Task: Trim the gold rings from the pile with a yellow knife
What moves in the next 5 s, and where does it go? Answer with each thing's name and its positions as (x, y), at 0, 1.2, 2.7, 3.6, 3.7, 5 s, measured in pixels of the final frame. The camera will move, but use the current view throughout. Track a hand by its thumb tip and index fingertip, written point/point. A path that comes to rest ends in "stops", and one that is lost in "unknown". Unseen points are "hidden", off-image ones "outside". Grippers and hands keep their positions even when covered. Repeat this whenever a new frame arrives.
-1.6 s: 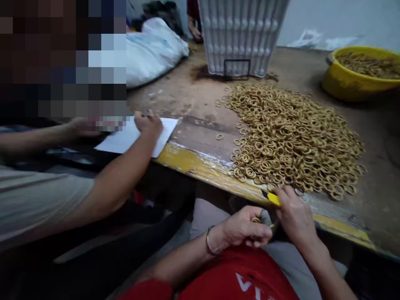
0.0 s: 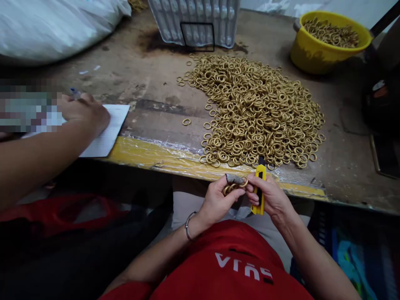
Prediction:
yellow utility knife: (259, 185) (242, 175) (247, 189) (240, 171) (247, 170) (245, 190)
handful of gold rings: (230, 189) (236, 201) hidden (216, 185) (216, 184) hidden
gold ring: hidden hidden hidden hidden (233, 171) (240, 181)
left hand: (243, 190)/(243, 184) (242, 213)/(238, 204) (244, 184)/(240, 186) (225, 187)/(226, 184) (229, 187)/(228, 182) (238, 185)/(235, 190)
right hand: (247, 176)/(251, 186) (254, 178)/(242, 173) (253, 187)/(247, 188) (238, 172)/(236, 174) (235, 171)/(237, 178) (253, 189)/(243, 185)

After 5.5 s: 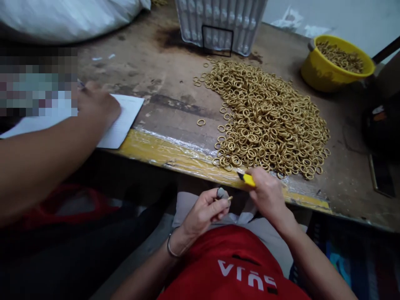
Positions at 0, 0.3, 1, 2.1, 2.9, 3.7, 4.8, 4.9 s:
yellow utility knife: (249, 180) (225, 167) (267, 170) (253, 178) (260, 185) (256, 199) (271, 168) (280, 169)
handful of gold rings: hidden (212, 194) hidden hidden hidden (240, 194) (243, 194) (247, 180)
gold ring: hidden hidden (246, 172) (242, 208) hidden hidden hidden hidden
gold ring: hidden hidden hidden hidden (239, 183) (252, 187) hidden hidden
left hand: (229, 203)/(224, 210) (212, 188)/(213, 193) (248, 174)/(246, 175) (242, 215)/(237, 220) (242, 188)/(239, 188) (259, 195)/(249, 201) (259, 181)/(255, 187) (262, 179)/(257, 181)
right hand: (255, 180)/(247, 176) (234, 169)/(228, 168) (251, 170)/(247, 174) (258, 180)/(249, 175) (245, 183)/(244, 187) (267, 201)/(257, 196) (268, 169)/(266, 171) (267, 167)/(268, 174)

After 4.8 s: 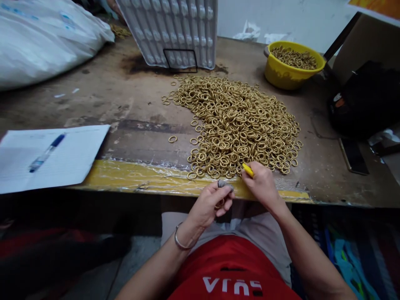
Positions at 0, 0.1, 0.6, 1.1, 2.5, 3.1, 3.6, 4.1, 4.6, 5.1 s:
yellow utility knife: (248, 170) (254, 170) (252, 185) (243, 192) (243, 180) (243, 190) (240, 191) (231, 179) (251, 177) (250, 184)
handful of gold rings: (219, 203) (224, 188) (223, 189) (220, 194) (216, 187) (218, 190) (217, 193) (213, 206) (214, 193) (221, 194)
gold ring: hidden (240, 174) (238, 183) (237, 185) hidden hidden hidden hidden hidden hidden
gold ring: hidden hidden hidden hidden (229, 182) (233, 183) (232, 184) (222, 199) hidden hidden
left hand: (232, 188)/(232, 193) (236, 184)/(235, 187) (237, 188)/(234, 188) (234, 193)/(231, 197) (231, 186)/(229, 184) (232, 188)/(228, 192) (227, 194)/(223, 201) (219, 196)/(222, 197) (227, 189)/(228, 186) (231, 192)/(234, 185)
right hand: (245, 172)/(244, 175) (242, 171)/(244, 177) (239, 176)/(243, 184) (250, 189)/(242, 189) (229, 175)/(235, 181) (246, 190)/(239, 188) (249, 182)/(245, 185) (239, 182)/(233, 180) (236, 176)/(244, 182) (238, 184)/(242, 187)

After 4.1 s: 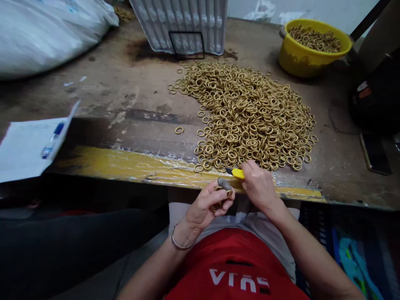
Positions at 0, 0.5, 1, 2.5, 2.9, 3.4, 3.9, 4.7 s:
yellow utility knife: (238, 173) (261, 172) (260, 180) (253, 187) (250, 188) (258, 200) (259, 195) (261, 192)
handful of gold rings: (220, 200) (221, 186) (228, 188) (229, 187) (227, 191) (225, 192) (226, 196) (229, 193)
gold ring: hidden (243, 175) (245, 182) (245, 180) (243, 182) (239, 189) (240, 189) (244, 188)
left hand: (227, 191)/(230, 191) (235, 184)/(236, 180) (239, 187)/(242, 180) (246, 186)/(241, 187) (241, 194)/(238, 197) (243, 183)/(238, 185) (240, 180)/(239, 184) (246, 192)/(242, 193)
right hand: (247, 176)/(240, 174) (245, 170)/(253, 177) (247, 179)/(251, 182) (259, 188)/(248, 181) (266, 181)/(256, 181) (246, 195)/(235, 187) (245, 193)/(241, 194) (249, 188)/(243, 187)

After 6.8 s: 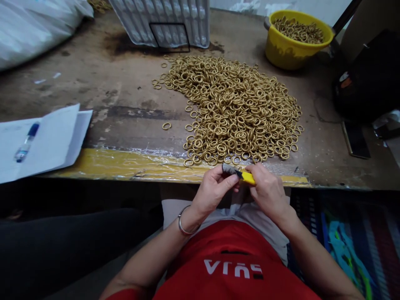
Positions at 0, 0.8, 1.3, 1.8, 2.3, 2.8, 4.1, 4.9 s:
yellow utility knife: (248, 178) (259, 174) (256, 177) (246, 185) (235, 165) (255, 170) (262, 166) (246, 182)
handful of gold rings: hidden hidden hidden hidden (225, 191) (220, 195) (217, 190) (224, 182)
gold ring: (241, 170) (238, 179) (237, 181) (237, 177) hidden hidden hidden hidden
left hand: (239, 175)/(238, 178) (238, 190)/(237, 181) (236, 182)/(237, 182) (236, 183)/(236, 179) (225, 197)/(225, 186) (234, 178)/(237, 182) (228, 172)/(230, 173) (240, 179)/(234, 184)
right hand: (255, 180)/(245, 176) (241, 175)/(243, 175) (240, 177)/(239, 179) (250, 180)/(244, 181) (241, 168)/(238, 166) (240, 169)/(239, 177) (248, 166)/(246, 170) (255, 180)/(246, 177)

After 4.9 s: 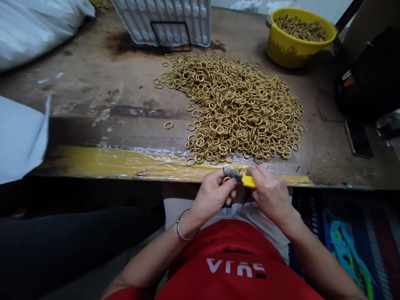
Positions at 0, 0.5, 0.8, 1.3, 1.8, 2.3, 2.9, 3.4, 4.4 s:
yellow utility knife: (248, 181) (275, 164) (256, 161) (266, 174) (252, 185) (267, 163) (269, 170) (254, 186) (228, 163)
handful of gold rings: (226, 181) (224, 188) (228, 192) (228, 193) (225, 188) (231, 196) (225, 188) (227, 192) (208, 193)
gold ring: hidden hidden hidden (246, 175) (243, 177) (244, 192) hidden hidden hidden
left hand: (241, 178)/(236, 183) (239, 188)/(234, 195) (235, 181)/(239, 187) (244, 179)/(246, 182) (245, 182)/(241, 186) (242, 195)/(235, 203) (234, 174)/(239, 179) (243, 182)/(240, 187) (217, 180)/(221, 184)
right hand: (257, 179)/(247, 176) (271, 162)/(270, 162) (255, 161)/(256, 163) (248, 173)/(246, 179) (255, 181)/(247, 178) (274, 168)/(267, 168) (252, 170)/(252, 177) (252, 183)/(244, 181) (237, 165)/(232, 165)

